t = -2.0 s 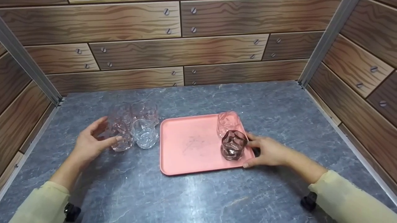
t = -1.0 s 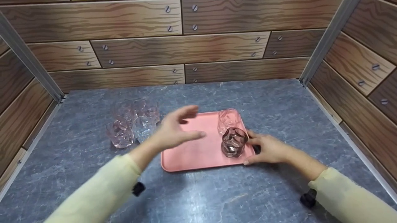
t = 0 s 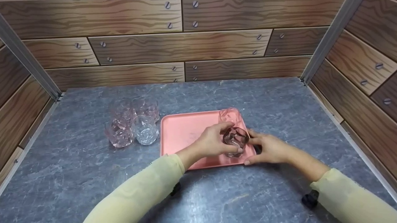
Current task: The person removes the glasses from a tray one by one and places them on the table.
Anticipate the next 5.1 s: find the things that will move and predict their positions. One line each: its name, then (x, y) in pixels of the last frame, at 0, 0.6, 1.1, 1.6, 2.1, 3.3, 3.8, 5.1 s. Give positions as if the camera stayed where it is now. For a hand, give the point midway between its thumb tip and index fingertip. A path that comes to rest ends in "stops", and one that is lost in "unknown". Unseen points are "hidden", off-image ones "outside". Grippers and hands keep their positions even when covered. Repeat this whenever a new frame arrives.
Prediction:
dark smoky glass tumbler: (235, 142) (235, 142) (233, 139) (210, 129) (181, 132) (139, 152) stops
left hand: (241, 139) (244, 139) (240, 136) (220, 128) (193, 130) (151, 149) stops

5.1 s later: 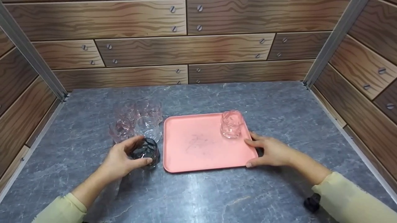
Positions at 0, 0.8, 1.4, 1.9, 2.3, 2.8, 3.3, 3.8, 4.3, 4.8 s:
pale pink glass tumbler: (231, 125) (231, 125) (231, 125) (231, 125) (231, 125) (233, 125) (234, 126) (233, 119) (221, 117) (196, 117)
left hand: (156, 150) (147, 130) (213, 110) (242, 114) (243, 118) (242, 120) (243, 121) (242, 114) (231, 110) (206, 110)

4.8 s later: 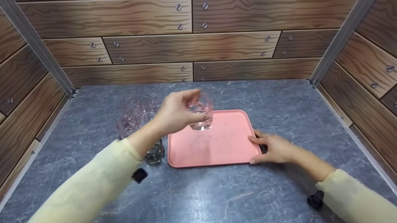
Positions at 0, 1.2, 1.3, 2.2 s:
pale pink glass tumbler: (200, 111) (118, 129) (116, 130) (121, 149)
left hand: (210, 107) (133, 124) (130, 126) (133, 144)

